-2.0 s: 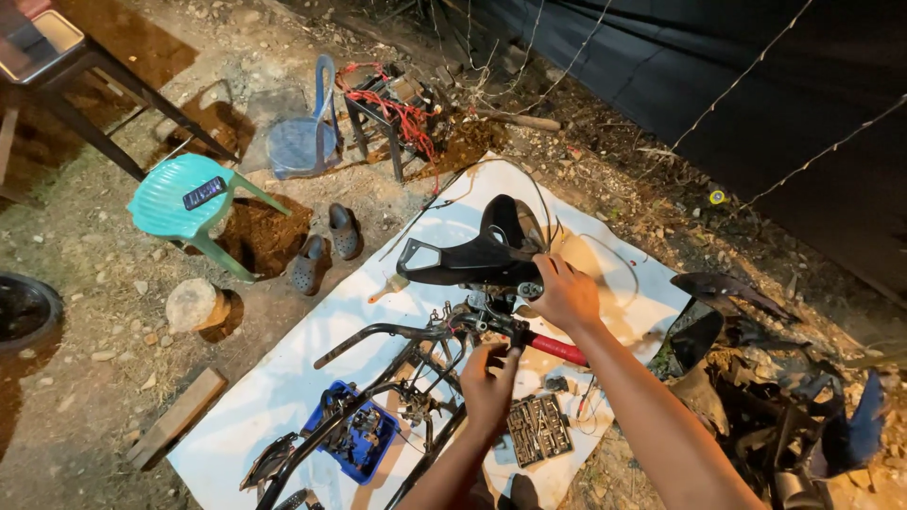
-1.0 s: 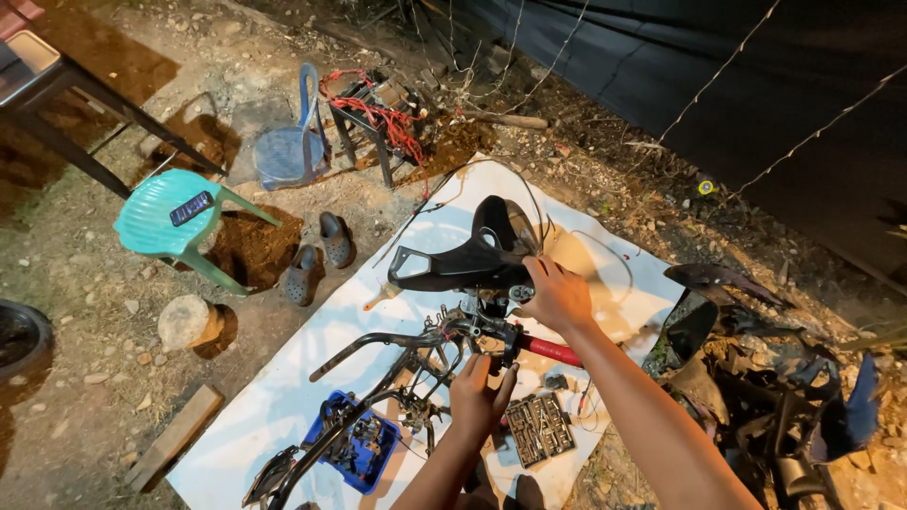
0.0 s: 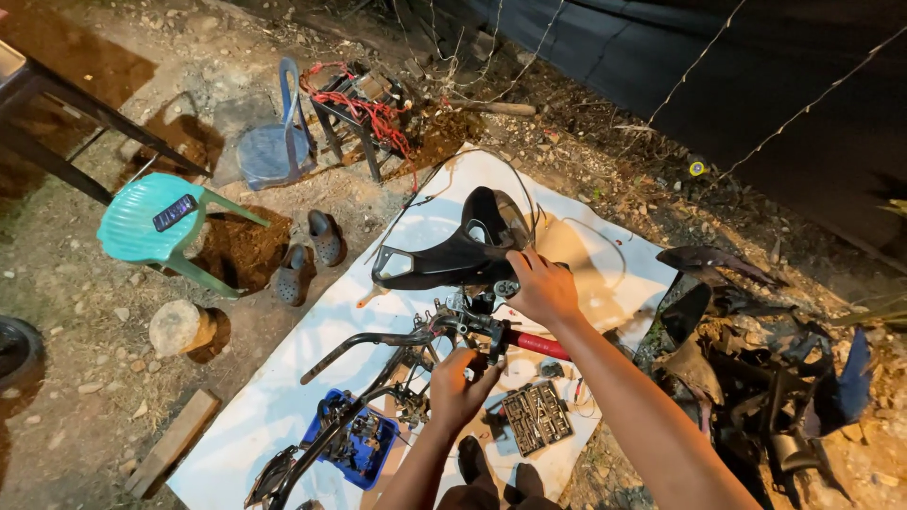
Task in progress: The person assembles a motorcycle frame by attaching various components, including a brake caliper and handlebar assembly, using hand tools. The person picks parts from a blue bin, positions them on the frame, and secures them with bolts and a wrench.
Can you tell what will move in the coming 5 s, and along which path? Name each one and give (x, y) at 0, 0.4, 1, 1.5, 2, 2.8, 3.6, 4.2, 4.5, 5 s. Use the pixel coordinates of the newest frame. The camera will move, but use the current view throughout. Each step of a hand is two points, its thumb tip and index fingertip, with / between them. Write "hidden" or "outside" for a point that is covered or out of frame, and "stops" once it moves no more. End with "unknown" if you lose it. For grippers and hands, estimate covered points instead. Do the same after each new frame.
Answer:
left hand: (501, 365)/(478, 367) (498, 366)/(477, 366) (497, 359)/(487, 347) (498, 357)/(490, 355) (498, 338)/(510, 336) (501, 336)/(511, 332) (501, 337)/(512, 341) (494, 333)/(499, 331) (492, 330)/(501, 335) (501, 341)/(501, 343)

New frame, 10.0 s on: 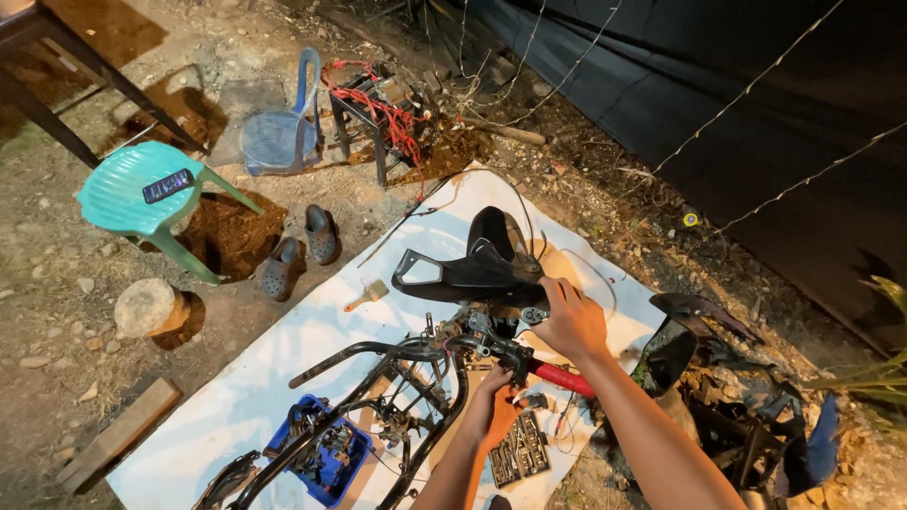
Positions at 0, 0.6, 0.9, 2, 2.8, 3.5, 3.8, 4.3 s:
left hand: (510, 372)/(516, 363) (507, 376)/(513, 375) (510, 375)/(516, 375) (511, 373)/(515, 367) (503, 372)/(511, 365) (470, 362)/(499, 367) (473, 365)/(504, 368) (489, 367)/(514, 363)

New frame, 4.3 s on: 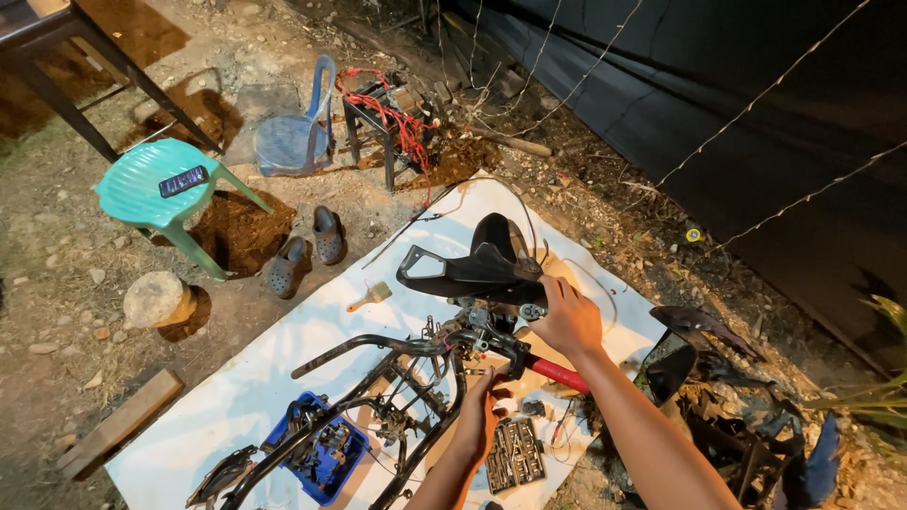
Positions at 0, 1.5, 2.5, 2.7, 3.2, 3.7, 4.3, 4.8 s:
left hand: (490, 370)/(514, 368) (489, 376)/(478, 338) (466, 362)/(481, 346) (462, 361)/(480, 346) (475, 357)/(477, 339) (485, 350)/(489, 344) (469, 347)/(470, 343) (489, 347)/(479, 336)

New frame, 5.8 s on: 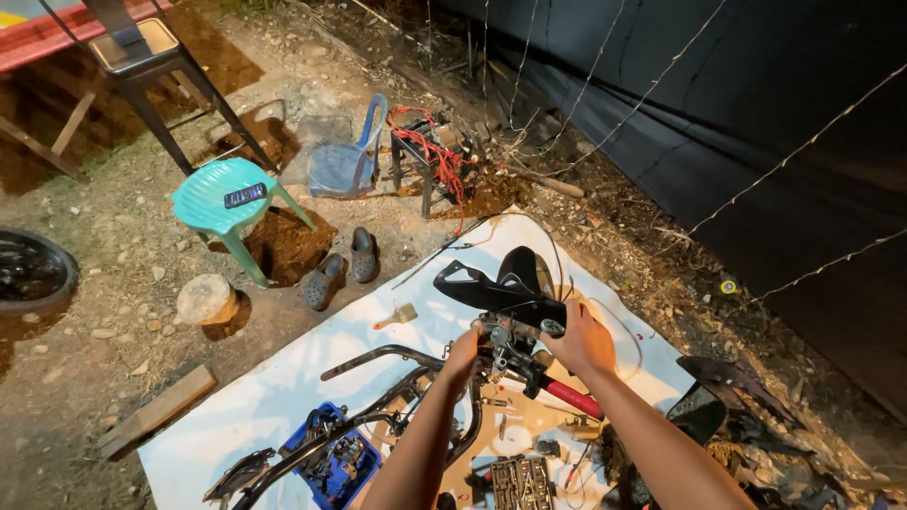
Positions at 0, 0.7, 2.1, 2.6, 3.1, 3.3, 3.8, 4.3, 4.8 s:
left hand: (480, 325)/(490, 331) (490, 331)/(492, 342) (472, 328)/(490, 342) (442, 325)/(479, 328) (488, 372)/(478, 347) (494, 406)/(490, 397) (414, 383)/(389, 354) (391, 383)/(373, 343) (382, 386)/(364, 349)

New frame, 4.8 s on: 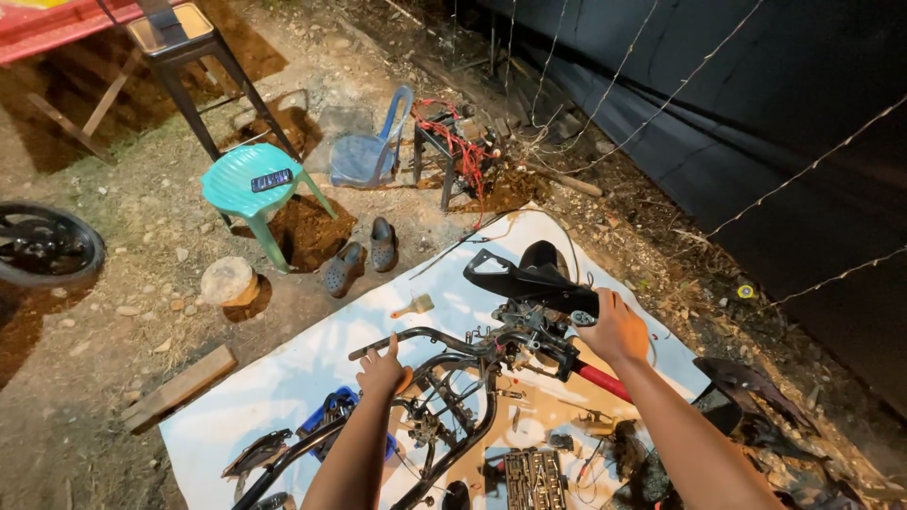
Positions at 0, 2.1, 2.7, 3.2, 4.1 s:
small round black and silver switch: (581, 319) (572, 293) (653, 337) (563, 459) outside
right hand: (576, 321)/(596, 292) (572, 309)/(576, 296) (633, 339)/(633, 341) (585, 459)/(567, 469) outside

